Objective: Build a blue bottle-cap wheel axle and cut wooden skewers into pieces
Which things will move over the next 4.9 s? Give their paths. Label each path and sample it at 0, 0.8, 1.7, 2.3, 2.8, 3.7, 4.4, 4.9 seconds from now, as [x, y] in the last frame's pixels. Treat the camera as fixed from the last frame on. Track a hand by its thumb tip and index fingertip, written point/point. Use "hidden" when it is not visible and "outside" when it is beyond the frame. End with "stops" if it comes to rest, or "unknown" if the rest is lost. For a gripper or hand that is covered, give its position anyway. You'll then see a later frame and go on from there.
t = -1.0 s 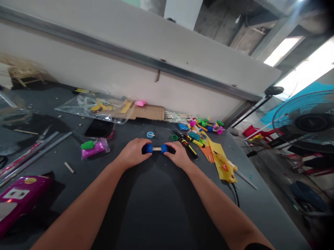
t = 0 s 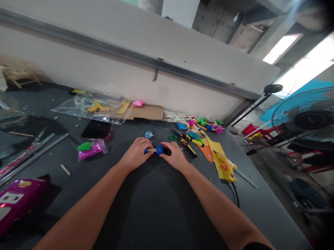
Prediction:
short wooden skewer piece: hidden hidden hidden [168, 144] [156, 148] stops
right hand: [161, 155]/[160, 144] [211, 128]/[208, 127] [212, 157]/[212, 159] [171, 143]/[168, 143] [158, 148]/[159, 148] [158, 150]/[159, 152] [159, 151]/[160, 153] [158, 149]/[160, 150]

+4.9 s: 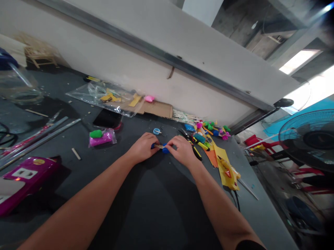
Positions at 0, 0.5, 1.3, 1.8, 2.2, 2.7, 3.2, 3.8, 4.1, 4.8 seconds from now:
short wooden skewer piece: [165, 147] [164, 148] [181, 133] [173, 145] [169, 144] [181, 136] [175, 136] [182, 131] [183, 134] hidden
left hand: [159, 148]/[159, 146] [159, 148]/[159, 147] [159, 148]/[159, 146] [159, 147]/[159, 147] [159, 147]/[159, 146] [159, 147]/[160, 146] [159, 149]/[161, 145] [159, 145]/[161, 141] stops
right hand: [166, 146]/[168, 148] [166, 146]/[168, 149] [185, 132]/[184, 135] [175, 143]/[174, 147] [171, 142]/[170, 145] [183, 134]/[181, 137] [179, 136]/[179, 135] [184, 132]/[183, 134] [186, 134]/[186, 135] [172, 141]/[172, 135]

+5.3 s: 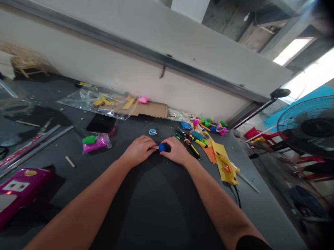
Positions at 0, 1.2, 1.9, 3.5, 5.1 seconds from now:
left hand: [155, 149]/[157, 148] [149, 154]/[151, 135] [148, 148]/[151, 139] [217, 160]/[226, 159] [174, 147]/[172, 153]
right hand: [161, 154]/[161, 145] [161, 154]/[160, 141] [165, 151]/[164, 143] [200, 157]/[196, 154] [182, 145]/[175, 137]

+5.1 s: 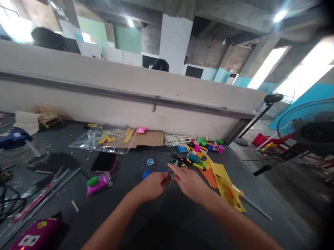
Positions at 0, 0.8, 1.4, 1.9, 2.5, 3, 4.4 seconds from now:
large clear plastic bag of yellow scraps: [103, 138] [103, 138] [98, 140] [97, 140] [103, 140] [126, 138] [167, 134]
small pale green plastic scrap: [170, 178] [153, 130] [136, 133] [140, 133] [136, 130] hidden hidden
brown cardboard sheet: [141, 140] [141, 140] [141, 140] [141, 140] [141, 140] [141, 140] [130, 136]
left hand: [168, 180]/[168, 186] [123, 144]/[126, 142] [121, 146]/[122, 145] [122, 144]/[115, 140] [121, 142]/[122, 145] [139, 136]/[142, 133] [133, 141]/[132, 141]
right hand: [175, 178]/[168, 170] [156, 134]/[153, 132] [139, 136]/[137, 135] [142, 136]/[141, 135] [139, 133]/[138, 132] [138, 133]/[136, 132] [189, 132]/[187, 125]

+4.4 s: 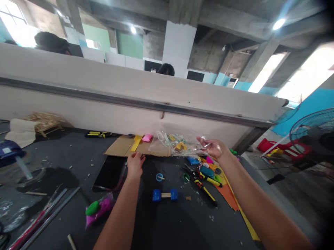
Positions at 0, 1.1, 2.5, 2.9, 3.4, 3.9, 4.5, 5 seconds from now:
large clear plastic bag of yellow scraps: [178, 144] hidden [162, 154] stops
brown cardboard sheet: [137, 147] [163, 149] [170, 150] stops
left hand: [140, 153]/[139, 152] [161, 158]/[162, 158] [149, 200]/[153, 187] [155, 203]/[157, 190] [156, 204]/[157, 190] [156, 203]/[157, 189] [159, 204]/[158, 191] [159, 203]/[159, 190]

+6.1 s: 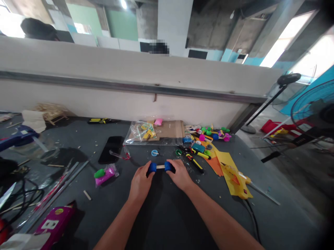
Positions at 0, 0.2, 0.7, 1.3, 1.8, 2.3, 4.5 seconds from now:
clear and red plastic wrapper: [121, 154] [121, 154] [131, 149] [139, 147] [176, 138] [182, 128] [165, 123]
left hand: [151, 171]/[151, 161] [148, 173]/[150, 160] [130, 155]/[129, 151] [140, 142]/[141, 143] [171, 143]/[171, 143] [169, 135]/[163, 131] [162, 123]/[164, 119]
right hand: [168, 171]/[166, 160] [172, 171]/[167, 158] [178, 167]/[176, 157] [177, 156]/[174, 147] [177, 138]/[173, 139] [183, 130]/[183, 132] [159, 121]/[159, 121]

